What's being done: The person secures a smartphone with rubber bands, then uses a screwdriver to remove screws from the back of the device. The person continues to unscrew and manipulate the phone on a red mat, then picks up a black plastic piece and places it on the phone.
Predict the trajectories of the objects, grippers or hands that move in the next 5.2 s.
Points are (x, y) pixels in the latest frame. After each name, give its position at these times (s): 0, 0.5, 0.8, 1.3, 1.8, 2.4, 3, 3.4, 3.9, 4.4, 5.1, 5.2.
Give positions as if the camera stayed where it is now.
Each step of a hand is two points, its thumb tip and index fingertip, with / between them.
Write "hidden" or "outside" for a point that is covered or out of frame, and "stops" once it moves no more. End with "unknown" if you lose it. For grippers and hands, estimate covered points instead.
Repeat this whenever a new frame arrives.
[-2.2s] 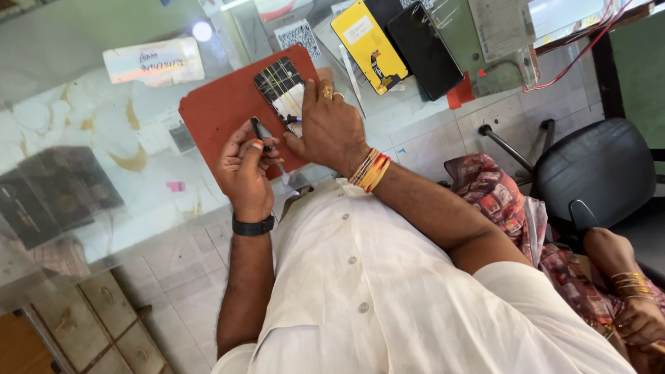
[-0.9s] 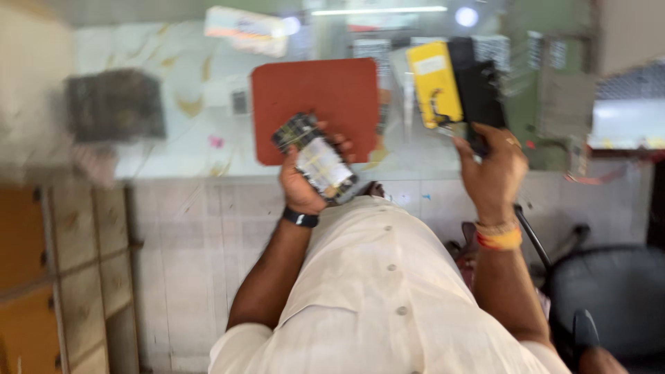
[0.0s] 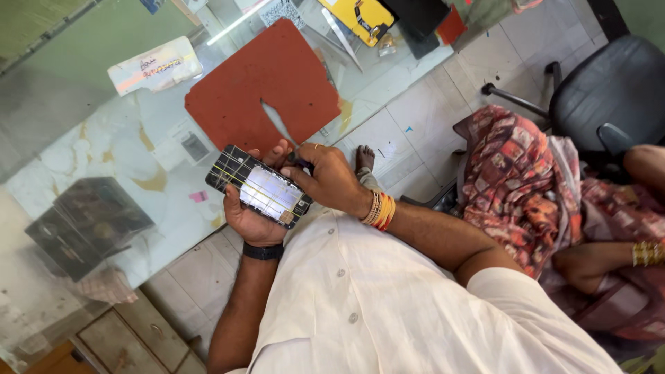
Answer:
smartphone wrapped in rubber bands: (260, 187) (230, 225) (235, 229) (206, 262) (175, 298) (186, 252) (221, 205) (230, 202) (204, 202) (198, 212) (215, 171) (218, 168)
iridescent phone back cover with black inside: (156, 66) (156, 66) (156, 66) (156, 66) (156, 66) (156, 66) (156, 66) (156, 66) (156, 66) (144, 60) (144, 57) (141, 50)
black and blue pen-like tool: (303, 163) (275, 211) (275, 218) (276, 228) (275, 225) (365, 105) outside outside (295, 8) (135, 47) (137, 23) (132, 14)
black smartphone: (421, 12) (421, 12) (421, 12) (421, 12) (421, 12) (421, 12) (421, 12) outside outside stops
left hand: (225, 187)/(256, 151) (203, 221)/(233, 186) (228, 218)/(242, 197) (203, 258)/(197, 234) (170, 297)/(161, 280) (182, 248)/(176, 233) (217, 201)/(209, 190) (225, 197)/(221, 185) (200, 196)/(187, 185) (195, 198)/(179, 192) (187, 166)/(192, 147) (194, 163)/(198, 146)
right hand: (285, 172)/(295, 165) (260, 220)/(274, 217) (259, 235)/(253, 235) (264, 232)/(266, 227) (273, 233)/(271, 221) (346, 108)/(359, 96) (388, 25)/outside (408, 3)/outside (292, 14)/outside (150, 101)/(123, 42) (152, 84)/(131, 26) (132, 57)/(122, 21)

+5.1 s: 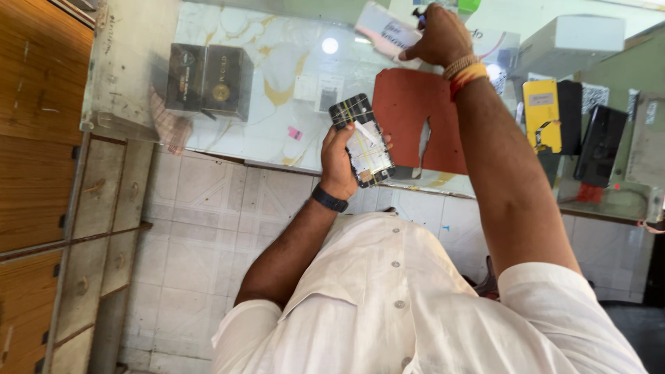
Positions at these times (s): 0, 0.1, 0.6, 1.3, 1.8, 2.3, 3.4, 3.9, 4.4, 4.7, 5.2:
smartphone wrapped in rubber bands: (363, 140) (364, 140) (399, 137) (413, 132) (385, 111) (448, 103) (441, 108) (444, 115) (448, 111) (446, 115) (486, 117)
iridescent phone back cover with black inside: (389, 33) (398, 30) (465, 109) (479, 83) stops
black and blue pen-like tool: (420, 17) (429, 11) (459, 162) (430, 130) (462, 92) (467, 143) (479, 145) (476, 146) hidden hidden hidden
left hand: (352, 121)/(365, 113) (356, 123)/(367, 115) (380, 115)/(409, 111) (397, 103)/(417, 103) (380, 94)/(392, 87) (424, 79)/(440, 78) (404, 67)/(467, 75) (407, 72)/(470, 86) (403, 72)/(471, 79) (408, 75)/(469, 83) (426, 79)/(446, 72)
right hand: (383, 54)/(413, 14) (397, 31)/(419, 9) (450, 151)/(456, 140) (430, 132)/(436, 124) (451, 91)/(459, 93) (448, 133)/(458, 123) (452, 133)/(466, 115) (454, 138)/(466, 111) (432, 149)/(481, 104) (423, 156)/(473, 114) (468, 146)/(508, 118)

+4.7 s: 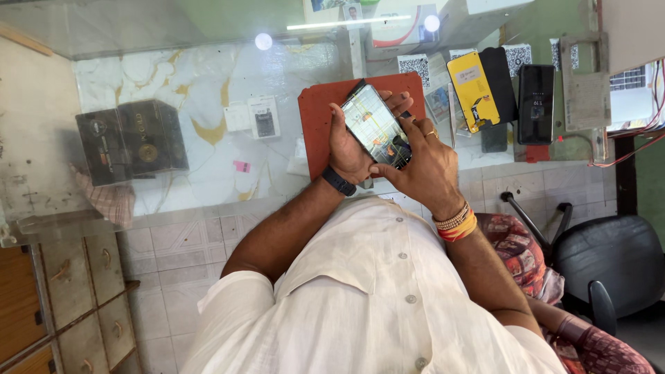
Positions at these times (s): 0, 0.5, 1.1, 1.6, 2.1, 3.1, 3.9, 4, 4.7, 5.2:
smartphone wrapped in rubber bands: (377, 128) (417, 116) (380, 108) (373, 111) (363, 135) (455, 181) (588, 200) (582, 211) (497, 197) (492, 196)
left hand: (325, 101)/(389, 90) (345, 100)/(365, 81) (318, 108)/(323, 103) (346, 136)/(345, 125) (355, 145)/(356, 135) (424, 184)/(431, 176) (455, 158)/(453, 157) (439, 150)/(436, 149) (456, 232)/(451, 225) (487, 128)/(486, 94)
right hand: (368, 173)/(403, 119) (408, 149)/(438, 112) (382, 139)/(403, 101) (371, 144)/(402, 117) (361, 167)/(397, 147) (435, 209)/(480, 193) (570, 223)/(616, 204) (565, 236)/(608, 217) (479, 206)/(513, 195) (475, 209)/(508, 193)

